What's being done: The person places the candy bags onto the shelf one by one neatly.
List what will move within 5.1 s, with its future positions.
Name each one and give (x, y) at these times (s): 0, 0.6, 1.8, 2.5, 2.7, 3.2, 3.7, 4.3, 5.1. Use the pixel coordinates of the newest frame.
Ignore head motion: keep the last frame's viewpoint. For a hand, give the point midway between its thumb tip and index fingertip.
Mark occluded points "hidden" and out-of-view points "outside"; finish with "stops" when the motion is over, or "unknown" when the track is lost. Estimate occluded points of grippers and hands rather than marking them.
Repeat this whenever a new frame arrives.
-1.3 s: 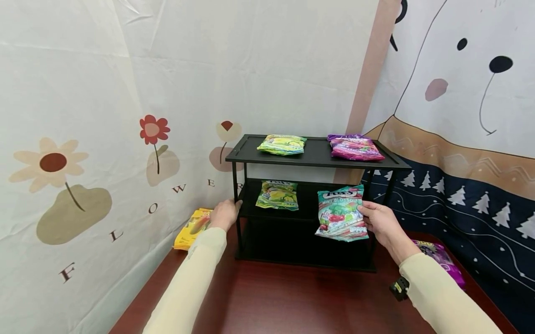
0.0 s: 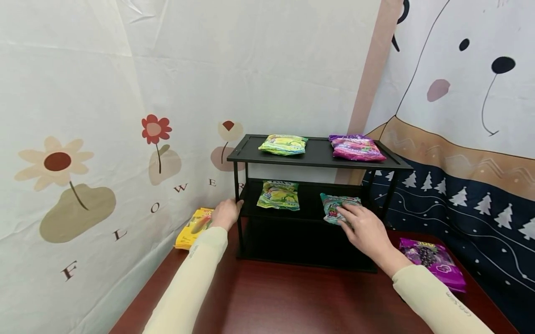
right hand: (331, 216) (332, 226) (329, 221) (324, 223) (324, 223) (328, 222) (350, 221) (400, 223) (427, 250)

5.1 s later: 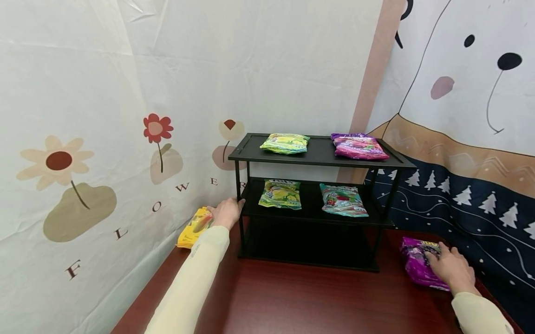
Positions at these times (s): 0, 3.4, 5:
purple grape candy bag: (427, 263) (423, 274) hidden
right hand: (430, 249) (440, 286) unknown

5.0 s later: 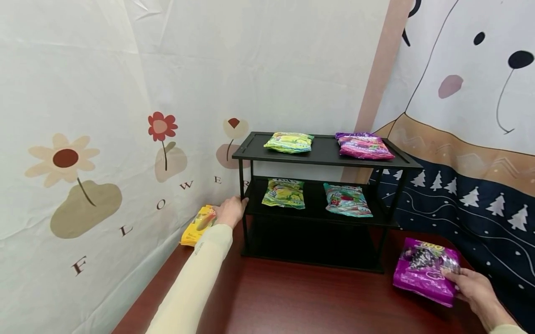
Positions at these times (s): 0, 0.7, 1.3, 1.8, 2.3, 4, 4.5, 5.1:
purple grape candy bag: hidden (434, 265) (410, 275) (382, 276) (364, 274) hidden (347, 252) (348, 251)

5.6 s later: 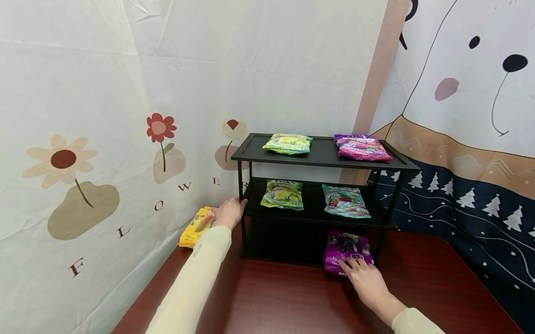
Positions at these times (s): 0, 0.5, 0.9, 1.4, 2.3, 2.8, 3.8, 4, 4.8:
purple grape candy bag: (347, 251) (346, 249) (345, 245) stops
right hand: (340, 268) (339, 265) (338, 260) (332, 267) (333, 274) (334, 271) (334, 261) (337, 252) (389, 214)

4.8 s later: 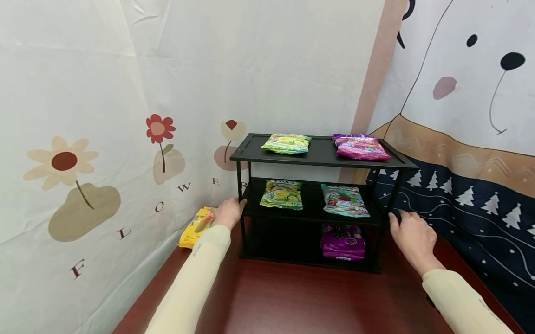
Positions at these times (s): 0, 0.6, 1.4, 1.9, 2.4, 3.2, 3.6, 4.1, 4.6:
yellow mango candy bag: (197, 227) (197, 227) (197, 227) (197, 227) (211, 227) (209, 227) (209, 228) (209, 232) (210, 237)
left hand: (235, 204) (235, 204) (235, 200) (226, 200) (209, 215) (209, 233) (208, 234) (208, 241) (212, 249)

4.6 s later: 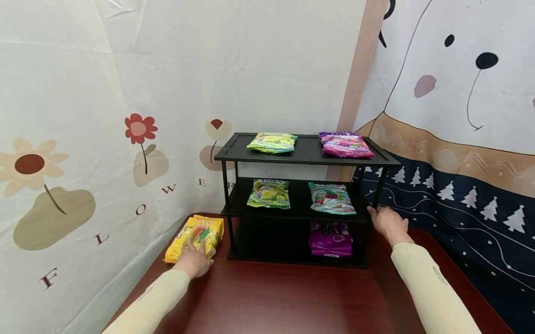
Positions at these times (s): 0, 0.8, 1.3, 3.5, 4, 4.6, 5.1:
left hand: (199, 251) (181, 238) (170, 240) unknown

